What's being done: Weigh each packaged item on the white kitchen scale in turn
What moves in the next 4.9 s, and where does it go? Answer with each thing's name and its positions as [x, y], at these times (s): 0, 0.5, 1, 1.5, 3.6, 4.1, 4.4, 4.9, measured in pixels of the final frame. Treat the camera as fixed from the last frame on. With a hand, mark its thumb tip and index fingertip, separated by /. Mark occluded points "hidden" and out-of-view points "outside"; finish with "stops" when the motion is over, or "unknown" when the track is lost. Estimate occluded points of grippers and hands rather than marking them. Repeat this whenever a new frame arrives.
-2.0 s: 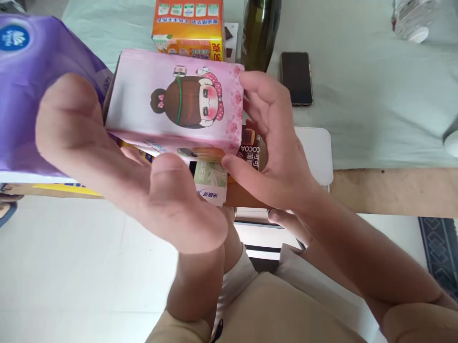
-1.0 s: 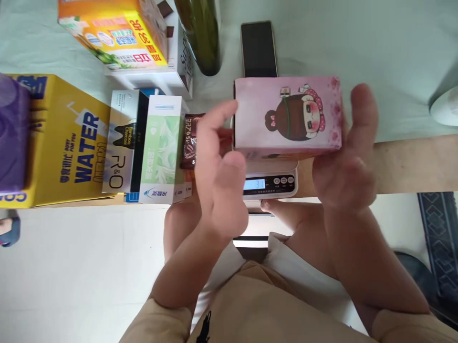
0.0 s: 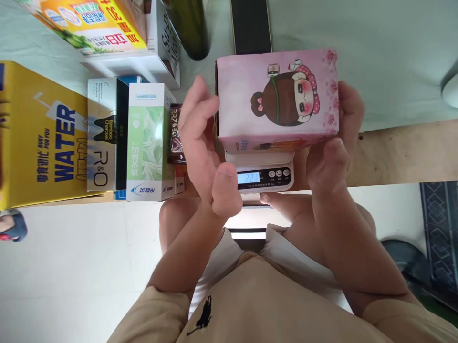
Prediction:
pink cartoon girl box: [276, 100] [276, 98] [306, 113] outside [437, 157] stops
brown cocoa biscuit packet: [177, 133] [177, 133] [177, 133] [177, 133] [177, 133] [172, 139] [149, 138] [242, 125]
left hand: [233, 173]/[226, 101] [245, 169]/[238, 100] [280, 177]/[284, 103] [326, 202]/[317, 121] unknown
right hand: [325, 152]/[333, 86] [297, 155]/[341, 56] [302, 174]/[380, 82] outside [291, 159]/[290, 119] [194, 168]/[171, 136] [207, 152]/[178, 135] [280, 140]/[252, 124]

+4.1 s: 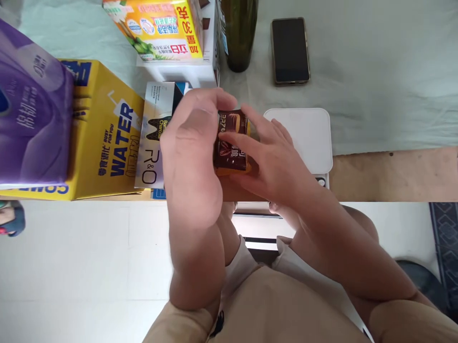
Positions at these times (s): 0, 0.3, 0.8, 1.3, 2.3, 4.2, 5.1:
brown cocoa biscuit packet: [231, 139] [238, 134] [323, 130] [333, 136] [326, 138] [344, 150] [344, 150]
clear-wrapped pastry snack: [241, 141] [241, 141] [241, 141] [241, 141] [241, 141] [260, 142] [352, 139]
left hand: [206, 102]/[237, 113] [214, 105]/[235, 113] [315, 116]/[319, 129] [302, 169]/[325, 159] [298, 170]/[326, 154] [289, 127]/[281, 122] [332, 106]/[294, 128]
right hand: [233, 170]/[220, 137] [253, 155]/[228, 136] [332, 148]/[312, 130] [349, 164]/[332, 138] [300, 160]/[295, 149] [256, 179]/[237, 153] [359, 136]/[340, 131]

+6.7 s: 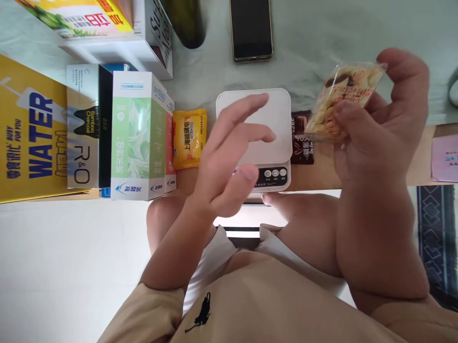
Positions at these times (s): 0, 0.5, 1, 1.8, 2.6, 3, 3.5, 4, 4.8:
clear-wrapped pastry snack: [345, 100] [310, 132] stops
yellow soap packet: [189, 138] [189, 138] [189, 138] [168, 144] [203, 137] [243, 137] [252, 130] [253, 127] [253, 126]
left hand: [245, 183]/[282, 145] [210, 178]/[256, 144] [137, 121]/[194, 112] unknown
right hand: [323, 117]/[369, 68] [315, 128]/[314, 108] [279, 130]/[276, 102] [191, 167]/[174, 129] [217, 161]/[207, 110] [237, 162]/[233, 114] [259, 156]/[243, 119] [320, 123]/[318, 95] [283, 133]/[273, 108]

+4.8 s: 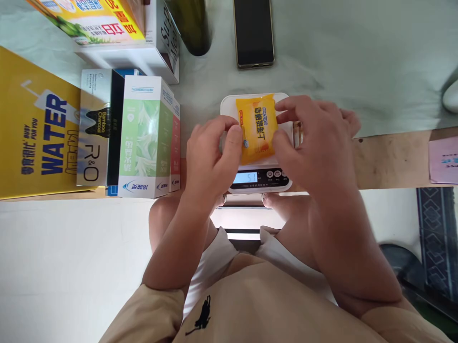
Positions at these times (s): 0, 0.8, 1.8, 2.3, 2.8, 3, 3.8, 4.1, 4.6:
clear-wrapped pastry snack: [309, 136] [309, 136] [309, 136] [310, 152] stops
yellow soap packet: [257, 128] [304, 100] [336, 139] [336, 139] [336, 139] [336, 140] [342, 147] stops
green toothpaste box: [141, 136] [141, 136] [141, 136] [141, 136] [141, 136] [141, 136] [141, 136] [157, 126] [183, 109]
left hand: [240, 123]/[244, 136] [248, 150]/[290, 130] [204, 114]/[236, 121] [198, 110]/[243, 123] [186, 105]/[235, 118] [187, 105]/[234, 119] [44, 102]/[100, 125] unknown
right hand: [285, 135]/[275, 111] [298, 114]/[324, 53] [338, 127]/[331, 94] [311, 139]/[299, 136] [350, 128]/[330, 105] [346, 130]/[325, 119] [246, 155]/[222, 127] [164, 182]/[146, 149] [181, 167]/[165, 125]

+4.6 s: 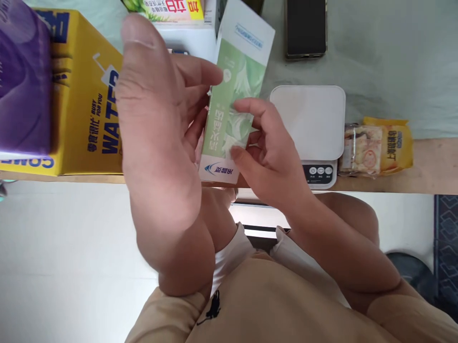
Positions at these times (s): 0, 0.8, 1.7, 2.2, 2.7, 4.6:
green toothpaste box: [235, 93] [319, 109] [323, 109] [323, 98] [321, 97] [441, 137]
left hand: [132, 28]/[221, 77] [321, 62]/[336, 98] [309, 102]/[316, 110] [316, 95]/[325, 106] [299, 84]/[319, 100] [335, 51]/[384, 81]
right hand: [236, 152]/[225, 106] [344, 123]/[331, 94] [348, 111]/[336, 80] [341, 117]/[333, 84] [326, 114]/[332, 85] [405, 160]/[431, 129]

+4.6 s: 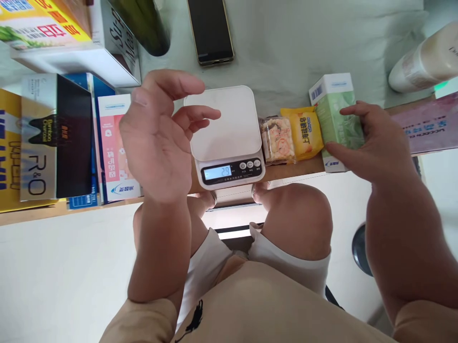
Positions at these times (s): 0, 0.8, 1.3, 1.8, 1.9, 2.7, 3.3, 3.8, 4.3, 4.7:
pink toothpaste box: [117, 148] [117, 148] [136, 137] [106, 124] [106, 122] [182, 98] [217, 104] [217, 104] [220, 109] [218, 110]
left hand: [139, 74]/[206, 91] outside/[55, 105] unknown
right hand: [324, 145]/[334, 114] [158, 198]/[138, 170] [150, 188]/[132, 163] [146, 195]/[131, 163] [143, 192]/[128, 156] [194, 152]/[195, 132] [257, 101]/[242, 85] [244, 105]/[234, 93] [233, 111]/[220, 101] [223, 118]/[217, 104]

